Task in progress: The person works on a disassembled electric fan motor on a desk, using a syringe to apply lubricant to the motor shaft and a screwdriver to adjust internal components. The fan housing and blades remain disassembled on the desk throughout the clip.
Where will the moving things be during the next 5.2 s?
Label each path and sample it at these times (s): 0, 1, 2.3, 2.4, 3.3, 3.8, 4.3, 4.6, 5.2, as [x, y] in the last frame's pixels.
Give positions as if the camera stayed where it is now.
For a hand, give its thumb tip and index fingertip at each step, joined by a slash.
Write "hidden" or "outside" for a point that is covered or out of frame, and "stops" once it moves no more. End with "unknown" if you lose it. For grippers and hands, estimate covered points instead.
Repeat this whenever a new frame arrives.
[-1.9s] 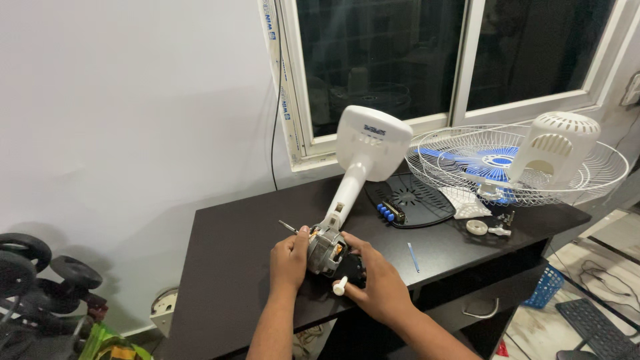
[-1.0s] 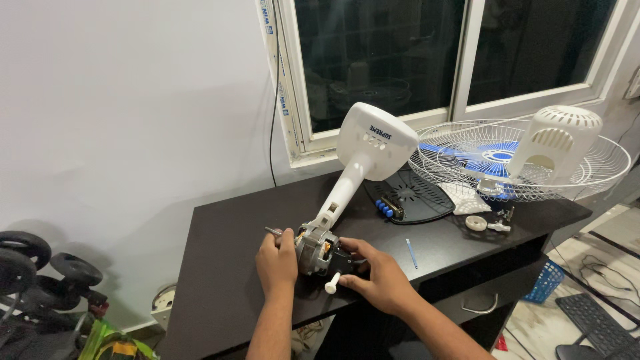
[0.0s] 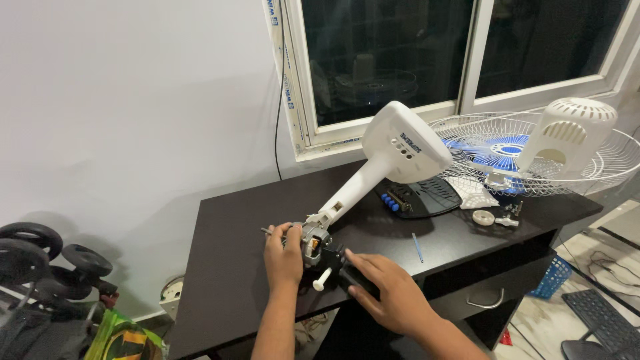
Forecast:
small blue screwdriver: [418, 249] [413, 254] [341, 250] [341, 250] [337, 248] [337, 248] [335, 247] stops
left hand: [297, 226]/[296, 225] [289, 230]/[301, 224] [301, 230]/[294, 227] [299, 229]/[294, 227] [302, 233]/[294, 228] [304, 234]/[301, 226] [305, 233]/[307, 225] stops
right hand: [352, 292]/[349, 251] [420, 279]/[416, 261] [349, 257]/[344, 256] [348, 259]/[343, 255] [351, 248]/[343, 253] [352, 245]/[345, 252] [350, 242]/[346, 247] [348, 242]/[341, 250] [339, 240]/[337, 252]

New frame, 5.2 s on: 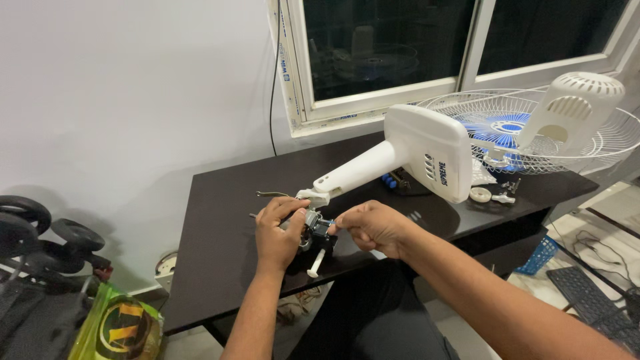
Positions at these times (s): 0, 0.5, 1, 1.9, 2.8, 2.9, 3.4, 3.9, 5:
right hand: [337, 219]/[335, 232] [337, 224]/[335, 236] [342, 230]/[336, 240] [338, 228]/[333, 243] [339, 227]/[334, 244] [339, 227]/[335, 244] [338, 234]/[335, 247] [336, 236]/[343, 241] [341, 239]/[342, 228]

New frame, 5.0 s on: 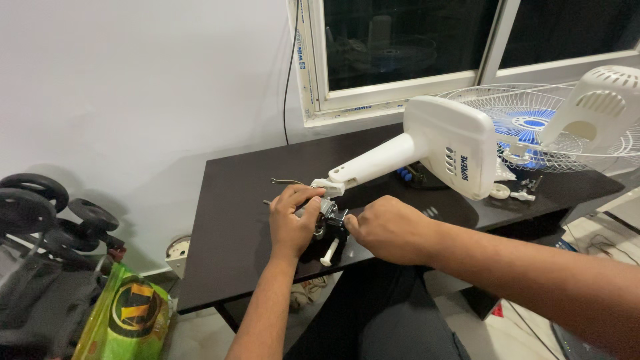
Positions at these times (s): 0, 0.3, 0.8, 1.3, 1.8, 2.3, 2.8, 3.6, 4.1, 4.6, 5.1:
fan motor with white stand and base: [373, 163] [373, 163] [371, 165] [361, 162] [350, 166] [341, 170] [335, 170] [337, 170] [336, 169] [332, 169] [324, 173]
small blue screwdriver: [343, 221] [343, 220] [361, 239] [374, 240] [383, 238] [386, 238] [388, 236] [390, 238] [389, 237] [385, 235] [385, 230]
left hand: [317, 201]/[323, 195] [316, 202]/[321, 195] [323, 204]/[326, 197] [336, 205]/[331, 197] [353, 208]/[330, 203] [356, 210]/[327, 210] [370, 218]/[366, 204] [368, 238]/[374, 221] [368, 237]/[358, 236] [363, 238]/[355, 235] [361, 238]/[353, 232]
right hand: [356, 231]/[358, 220] [356, 234]/[362, 226] [369, 247]/[358, 256] [379, 251]/[373, 260] [387, 249]/[387, 249] [389, 247]/[393, 246] [392, 245]/[394, 244] [394, 246]/[396, 246] [393, 243]/[391, 249] [388, 241]/[388, 251] [392, 243]/[397, 245]

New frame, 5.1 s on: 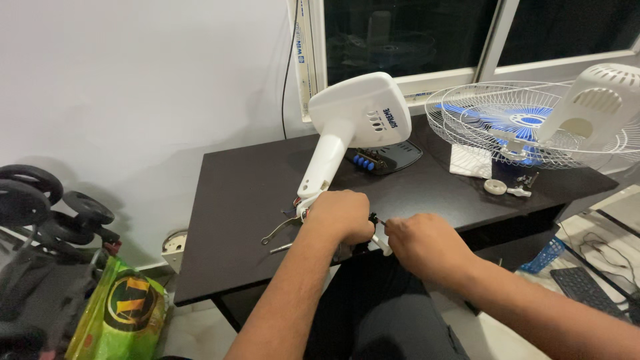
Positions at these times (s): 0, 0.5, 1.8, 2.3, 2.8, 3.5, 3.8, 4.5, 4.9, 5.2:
left hand: [359, 230]/[351, 225] [360, 230]/[351, 223] [366, 232]/[354, 228] [365, 232]/[356, 225] [362, 232]/[355, 229] [364, 229]/[356, 225] [368, 227]/[355, 226] [368, 225]/[355, 223] [366, 214]/[352, 225] [361, 215]/[356, 218]
right hand: [390, 236]/[395, 238] [388, 246]/[398, 239] [390, 224]/[398, 227] [389, 220]/[387, 227] [383, 224]/[390, 225] [386, 218]/[387, 234] [384, 218]/[386, 222] [396, 226]/[389, 220] [389, 227]/[387, 218] [390, 222]/[396, 236]

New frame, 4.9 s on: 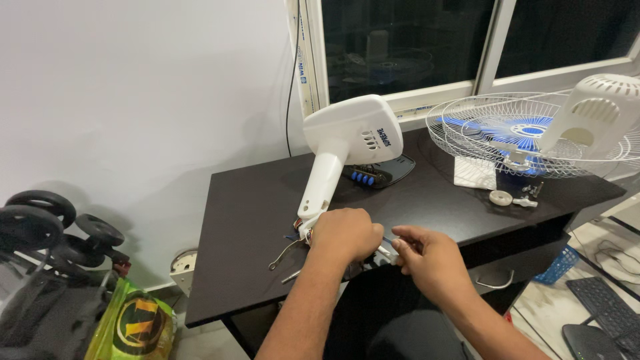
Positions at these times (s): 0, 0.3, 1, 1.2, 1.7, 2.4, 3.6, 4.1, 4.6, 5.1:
left hand: [370, 230]/[357, 241] [365, 231]/[361, 233] [370, 244]/[357, 236] stops
right hand: [394, 242]/[392, 233] [395, 236]/[401, 250] [396, 241]/[394, 244] [395, 242]/[393, 242] [392, 238]/[395, 233] [399, 232]/[392, 240] [396, 235]/[394, 236] [390, 233]/[392, 235] stops

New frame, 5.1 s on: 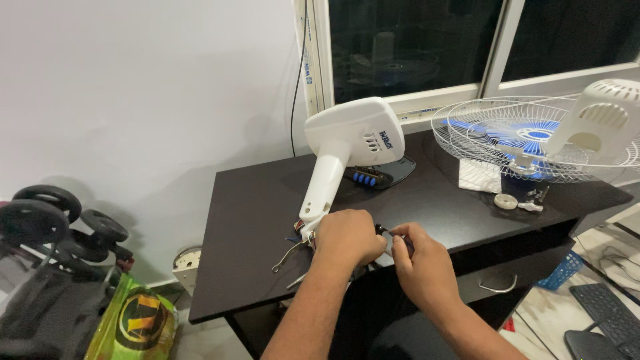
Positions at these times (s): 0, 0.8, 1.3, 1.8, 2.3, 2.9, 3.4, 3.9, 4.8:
right hand: [396, 237]/[395, 233] [395, 238]/[391, 232] [399, 234]/[386, 246] [393, 235]/[388, 245] [387, 236]/[392, 237] [392, 233]/[383, 242] [387, 228]/[384, 235] [390, 231]/[392, 239] [396, 227]/[387, 240]

